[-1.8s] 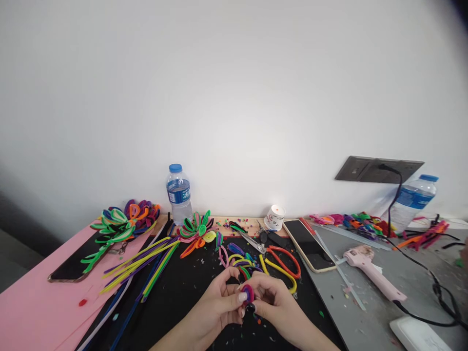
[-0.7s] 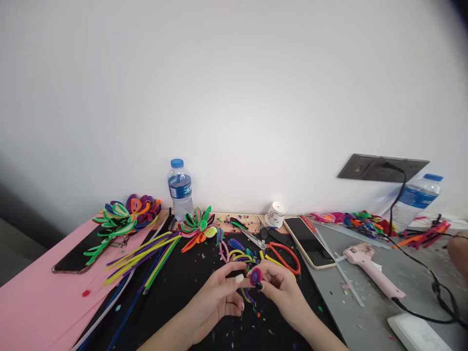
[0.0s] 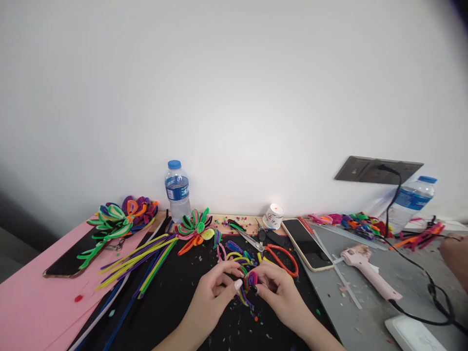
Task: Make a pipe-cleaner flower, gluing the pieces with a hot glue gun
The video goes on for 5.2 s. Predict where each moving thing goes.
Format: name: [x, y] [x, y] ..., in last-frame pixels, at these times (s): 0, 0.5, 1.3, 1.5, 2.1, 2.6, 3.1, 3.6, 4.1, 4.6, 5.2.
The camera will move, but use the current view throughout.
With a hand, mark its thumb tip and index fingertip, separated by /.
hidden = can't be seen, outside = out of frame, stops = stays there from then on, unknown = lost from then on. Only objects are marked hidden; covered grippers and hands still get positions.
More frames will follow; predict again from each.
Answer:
purple and magenta pipe-cleaner coil: [252, 280] [249, 283] [242, 291] [243, 288] [242, 287] [243, 287] [236, 279] [238, 283] [240, 289] [242, 297] [244, 296]
left hand: [239, 280]/[241, 269] [248, 303]/[250, 274] [250, 299]/[250, 282] [249, 297]/[251, 281] [247, 291]/[250, 280] [249, 296]/[252, 279] [241, 286]/[243, 272] [240, 290]/[242, 286] [239, 299]/[240, 299] [245, 305]/[238, 310] [247, 307]/[249, 302]
right hand: [253, 283]/[250, 284] [252, 288]/[254, 295] [248, 294]/[242, 295] [247, 292]/[243, 297] [243, 292]/[248, 301] [245, 292]/[248, 300] [246, 296]/[240, 286] [246, 290]/[242, 280] [247, 293]/[243, 283] [249, 294]/[247, 293] [250, 294]/[250, 293]

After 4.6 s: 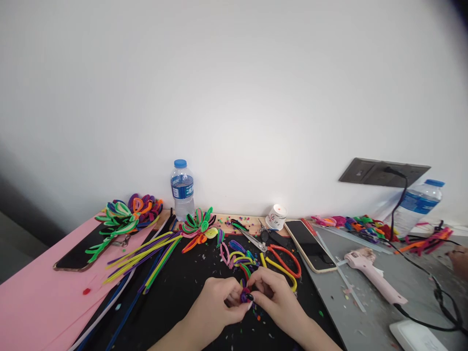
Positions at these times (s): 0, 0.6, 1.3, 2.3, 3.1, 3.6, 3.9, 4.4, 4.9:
purple and magenta pipe-cleaner coil: [246, 295] [247, 295] [247, 294] [247, 293] [247, 288] [247, 293] [245, 290] [244, 292] [237, 277]
left hand: [248, 303]/[242, 308] [251, 306]/[252, 301] [251, 305]/[254, 299] [248, 302]/[250, 306] [247, 297]/[252, 293] [248, 301]/[253, 281] [247, 298]/[251, 289] [246, 300]/[247, 289] [237, 281]/[242, 275]
right hand: [253, 293]/[251, 292] [253, 293]/[253, 292] [253, 291]/[253, 291] [252, 293]/[252, 293] [251, 284]/[254, 294] [250, 286]/[256, 299] [253, 280]/[260, 302] [249, 290]/[253, 301] [253, 282]/[256, 295]

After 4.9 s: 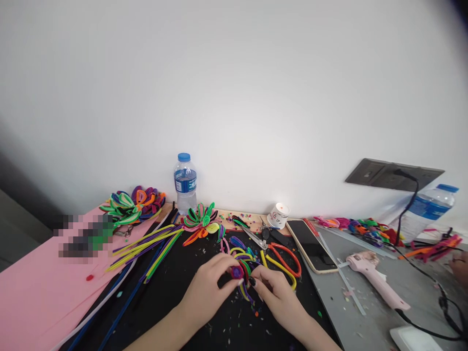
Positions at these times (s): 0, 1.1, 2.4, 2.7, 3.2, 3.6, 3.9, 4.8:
purple and magenta pipe-cleaner coil: [237, 272] hidden [218, 253] [218, 253] [218, 253] [231, 252] [235, 259] [245, 276]
yellow pipe cleaner: hidden hidden [170, 283] [227, 296] stops
left hand: [237, 277]/[242, 271] [226, 257]/[213, 274] [186, 249]/[189, 247] [211, 265]/[212, 267] [217, 255]/[219, 252] [232, 255]/[232, 247] [238, 260]/[237, 255] [247, 274]/[243, 269]
right hand: [253, 278]/[256, 292] [258, 273]/[261, 291] [260, 271]/[260, 288] [261, 271]/[260, 289] [260, 271]/[261, 290] [263, 267]/[263, 284] [263, 271]/[261, 280] [274, 266]/[268, 258]

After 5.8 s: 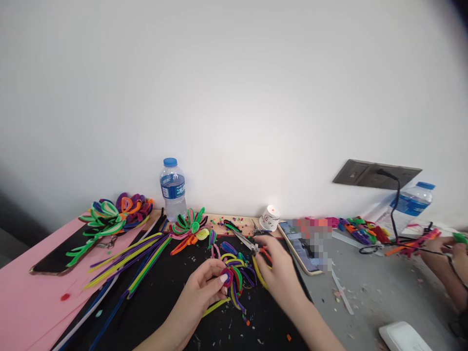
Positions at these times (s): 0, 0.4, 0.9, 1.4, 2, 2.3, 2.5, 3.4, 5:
purple and magenta pipe-cleaner coil: [227, 278] [227, 278] [230, 282] [230, 285] [234, 296] [235, 296] [235, 296] [235, 292] [228, 277]
left hand: [228, 274]/[227, 271] [228, 275]/[226, 271] [230, 281]/[229, 275] [232, 281]/[229, 274] [234, 292]/[232, 271] [234, 292]/[232, 272] [234, 293]/[232, 272] [234, 289]/[231, 273] [229, 276]/[227, 272]
right hand: [263, 254]/[258, 239] [237, 295]/[230, 274] [236, 290]/[232, 279] [233, 296]/[231, 279] [229, 306]/[228, 294] [231, 304]/[231, 297] [231, 304]/[232, 298] [232, 302]/[231, 292] unknown

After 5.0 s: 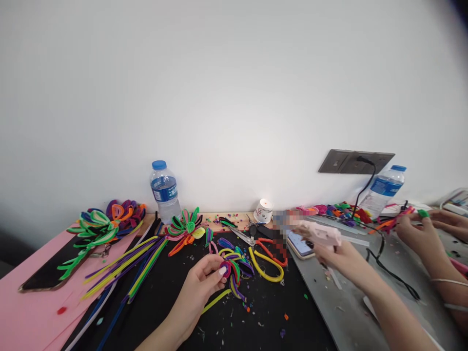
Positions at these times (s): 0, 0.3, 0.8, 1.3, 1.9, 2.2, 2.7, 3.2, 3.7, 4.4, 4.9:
pink hot glue gun: hidden [265, 252] [261, 260] stops

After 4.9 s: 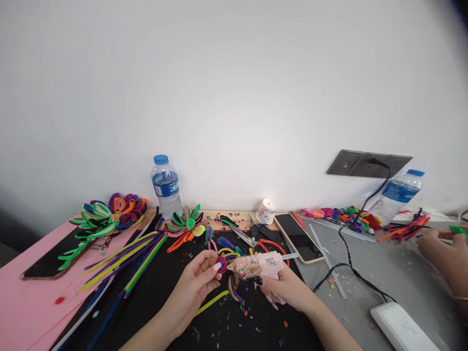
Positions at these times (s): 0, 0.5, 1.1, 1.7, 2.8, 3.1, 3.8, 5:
right hand: [257, 278]/[259, 277] [257, 275]/[262, 278] [256, 278]/[256, 274] [256, 275]/[255, 269] [256, 275]/[256, 273] [257, 276]/[259, 273] [258, 272]/[262, 276] [258, 275]/[262, 278]

